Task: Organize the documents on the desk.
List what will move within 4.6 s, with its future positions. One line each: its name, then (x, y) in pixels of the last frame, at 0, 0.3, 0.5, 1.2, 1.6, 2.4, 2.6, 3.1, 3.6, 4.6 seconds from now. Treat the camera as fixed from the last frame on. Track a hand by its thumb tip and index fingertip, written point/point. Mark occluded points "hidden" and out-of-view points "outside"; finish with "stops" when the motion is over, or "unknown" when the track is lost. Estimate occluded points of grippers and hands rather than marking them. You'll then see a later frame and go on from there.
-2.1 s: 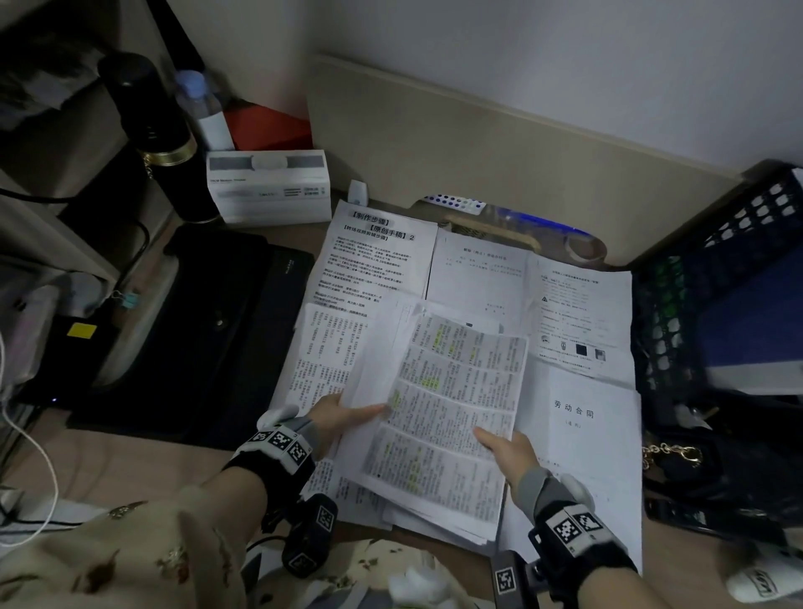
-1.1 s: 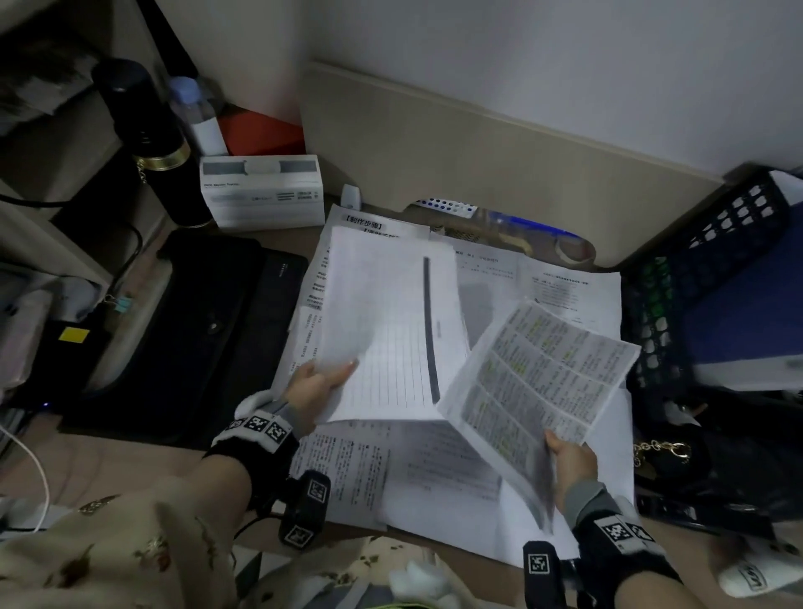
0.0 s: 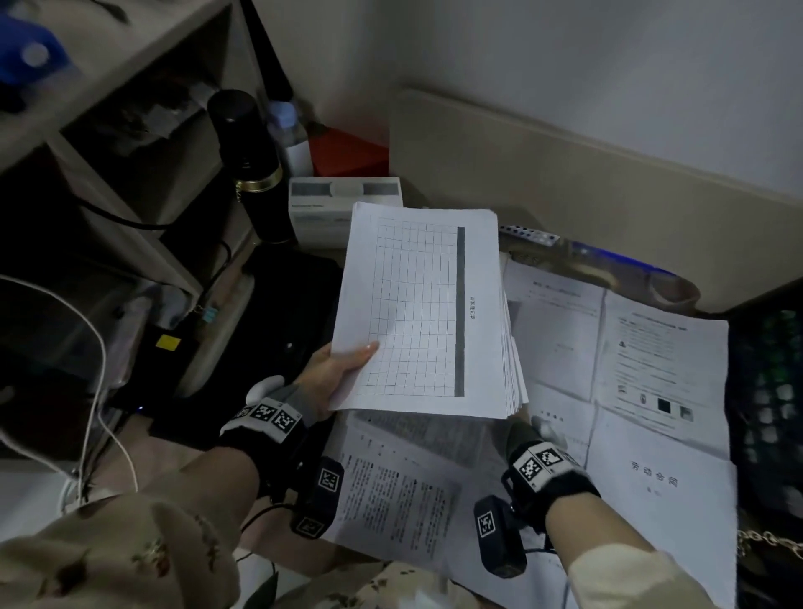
text document with yellow highlights: (455, 361) (409, 346) (383, 338) stops
grid table sheet with dark stripe: (424, 311) (419, 313) (419, 319) (466, 401) (472, 414) (486, 420) (519, 426) (524, 431) (699, 464) (640, 499)
text document with pink and green highlights: hidden hidden hidden hidden hidden (413, 368) (422, 386) (429, 382) (464, 374) (485, 395)
left hand: (376, 349)/(374, 345) (373, 350)/(371, 348) (376, 354)/(372, 350) (428, 399)/(410, 391) (423, 388)/(413, 391) (408, 378)/(406, 390) (406, 381)/(409, 391) (415, 401)/(411, 398) (404, 390)/(413, 393) (424, 401)/(421, 402)

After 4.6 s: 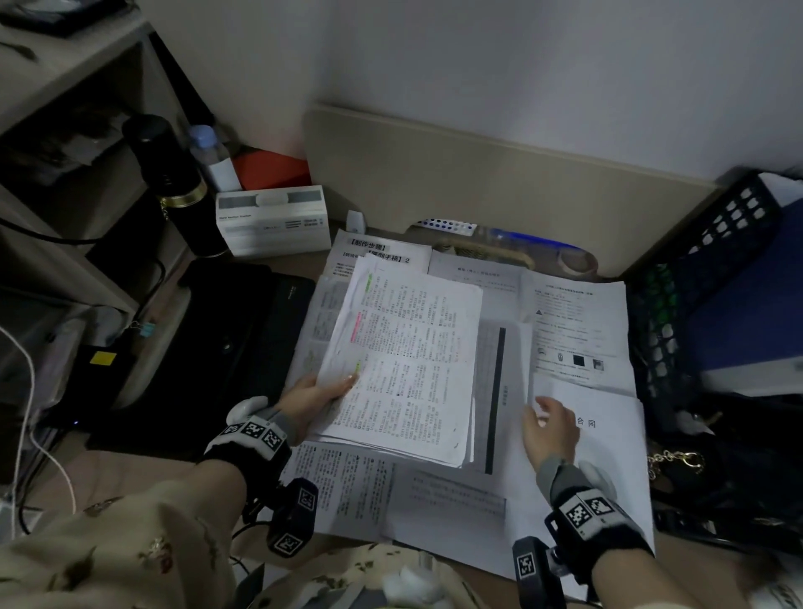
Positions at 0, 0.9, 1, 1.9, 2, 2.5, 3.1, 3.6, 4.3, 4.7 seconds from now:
text document with pink and green highlights: (404, 360) (454, 411) (465, 419) (584, 412) (582, 414) (578, 430) (583, 419) stops
stack of faintly printed forms: hidden hidden (385, 406) (446, 405) (446, 406) (443, 403) (434, 401) (440, 397) (366, 435) (332, 461)
left hand: (356, 378)/(356, 382) (385, 379)/(386, 403) (385, 380)/(386, 402) (393, 407)/(386, 405) (393, 407)/(385, 404) (390, 404)/(384, 403) (384, 402)/(378, 401) (393, 399)/(379, 408) (334, 410)/(338, 399) (287, 409)/(290, 400)
right hand: (530, 405)/(533, 400) (512, 429)/(504, 406) (526, 433)/(516, 423) (663, 433)/(656, 432) (655, 431)/(651, 429) (646, 453)/(644, 439) (542, 452)/(566, 419) (512, 397)/(506, 400) (434, 433)/(431, 420) (409, 455)/(406, 455)

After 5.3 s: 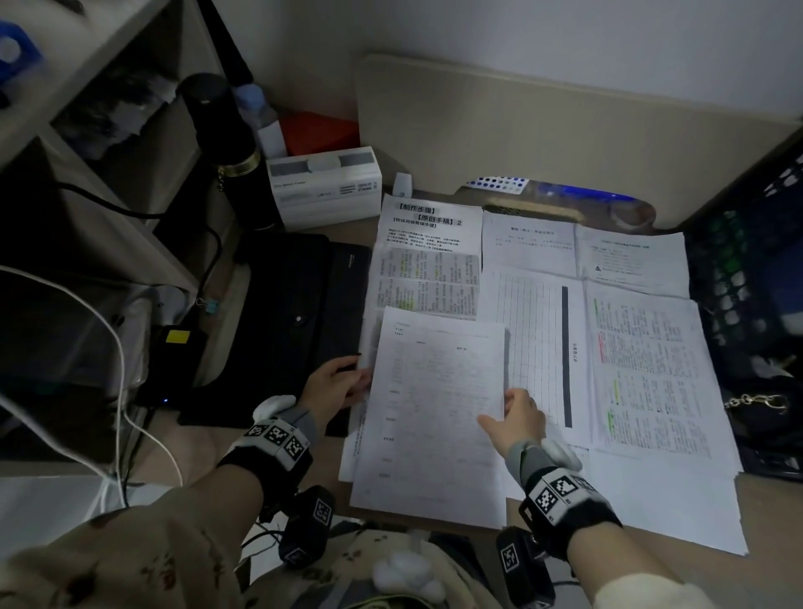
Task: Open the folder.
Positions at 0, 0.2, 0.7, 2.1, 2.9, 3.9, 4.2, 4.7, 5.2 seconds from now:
stack of faintly printed forms: (434, 414) (406, 338) stops
left hand: (359, 371)/(358, 358) (358, 364)/(356, 351) (296, 327)/(282, 309) (302, 352)/(278, 320) (311, 356)/(287, 336) (316, 365)/(285, 334) (306, 355)/(283, 335) (313, 362)/(278, 318) (310, 359)/(279, 324)
right hand: (478, 415)/(502, 397) (478, 410)/(506, 384) (433, 364)/(442, 337) (316, 340)/(323, 335) (297, 326)/(305, 338) (308, 321)/(323, 320) (304, 337)/(320, 336) (299, 295)/(297, 302) (301, 316)/(319, 305)

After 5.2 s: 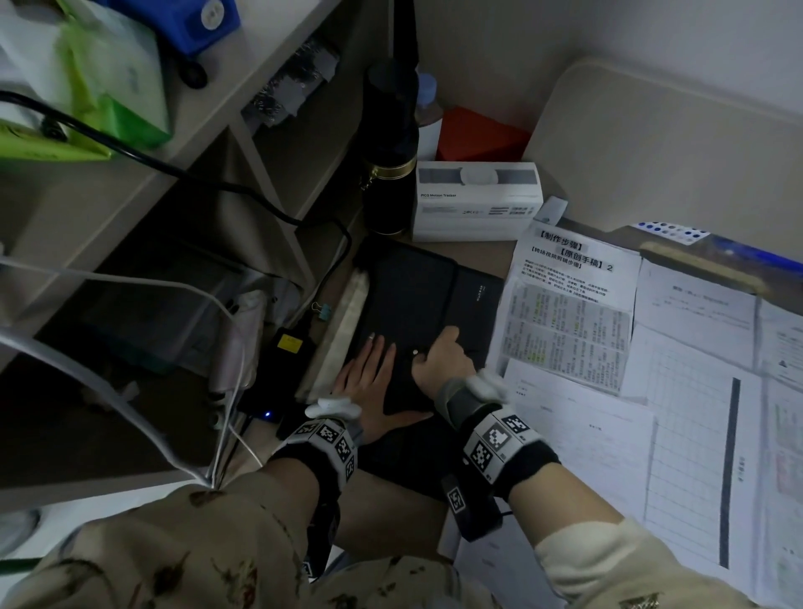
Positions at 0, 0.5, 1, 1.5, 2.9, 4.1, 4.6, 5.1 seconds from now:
left hand: (428, 405)/(390, 346) (429, 406)/(392, 347) (429, 407)/(390, 341) (426, 402)/(389, 352) (433, 410)/(397, 358) (430, 415)/(389, 338) (431, 414)/(392, 339) (444, 409)/(391, 334)
right hand: (422, 350)/(442, 339) (409, 359)/(413, 366) (435, 337)/(427, 341) (424, 360)/(437, 360) (393, 366)/(394, 384) (478, 387)/(474, 367) (480, 399)/(482, 413) (459, 388)/(461, 380)

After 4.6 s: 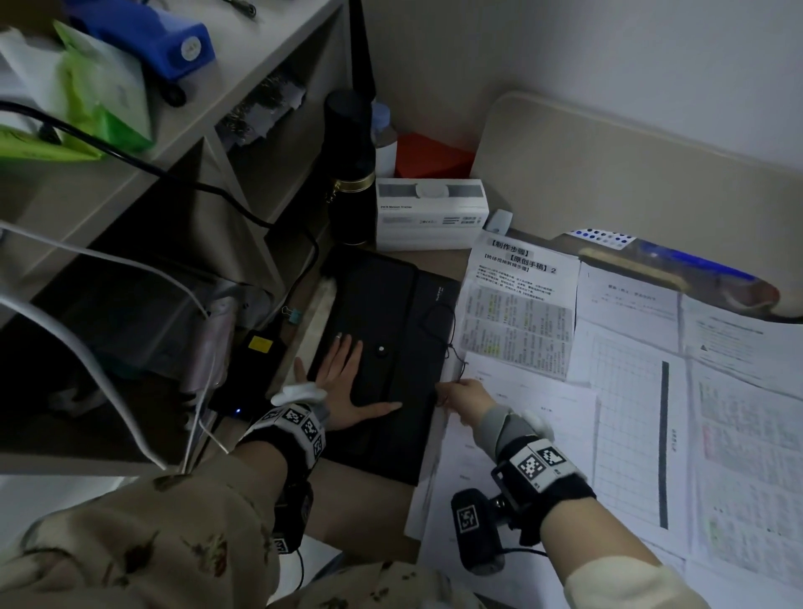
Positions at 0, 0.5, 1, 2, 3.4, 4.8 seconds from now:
black expanding folder: (381, 359) (385, 357) (470, 351) (591, 363) (624, 303) (631, 279)
left hand: (395, 404)/(358, 338) (405, 395)/(357, 333) (486, 380)/(445, 321) (485, 357)/(484, 348) (571, 302)/(597, 318) (617, 268)/(616, 301)
right hand: (440, 389)/(442, 400) (420, 378)/(423, 373) (527, 382)/(529, 370) (715, 440)/(701, 429) (706, 377)/(691, 365) (654, 360)/(632, 325)

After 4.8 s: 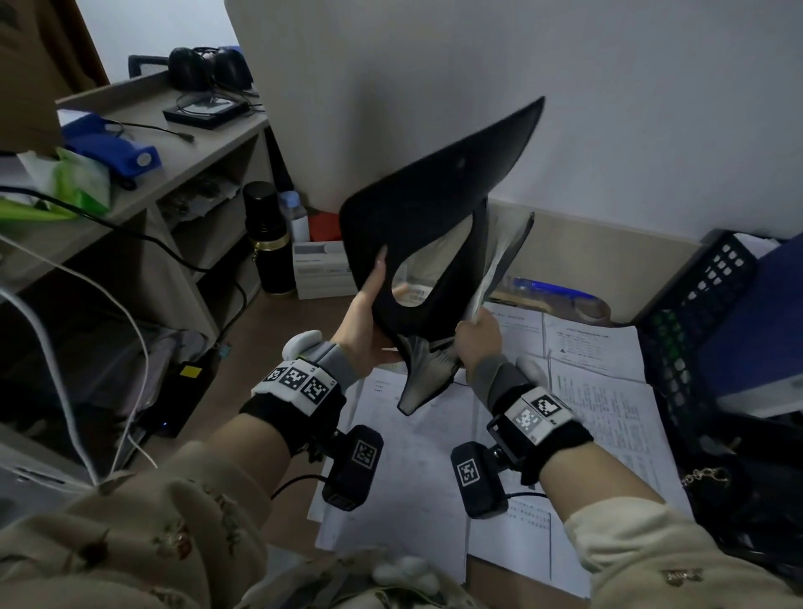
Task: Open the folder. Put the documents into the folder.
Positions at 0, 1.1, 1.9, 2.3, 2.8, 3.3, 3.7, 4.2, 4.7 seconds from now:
black expanding folder: (449, 283) (436, 283) (438, 296) (435, 304) (427, 322) (425, 303) (433, 297) (431, 314) (423, 313)
left hand: (382, 253)/(413, 284) (357, 292)/(318, 271) (411, 288)/(391, 271) (436, 309)/(408, 273) (430, 355)/(390, 290) (403, 328)/(406, 265) (394, 324)/(415, 267) (382, 338)/(415, 283) (371, 330)/(400, 274)
right hand: (461, 329)/(451, 311) (465, 331)/(471, 305) (453, 335)/(450, 309) (448, 337)/(439, 314) (441, 346)/(447, 322) (445, 338)/(441, 314) (443, 318)/(449, 309) (448, 313)/(453, 315) (437, 316)/(440, 320)

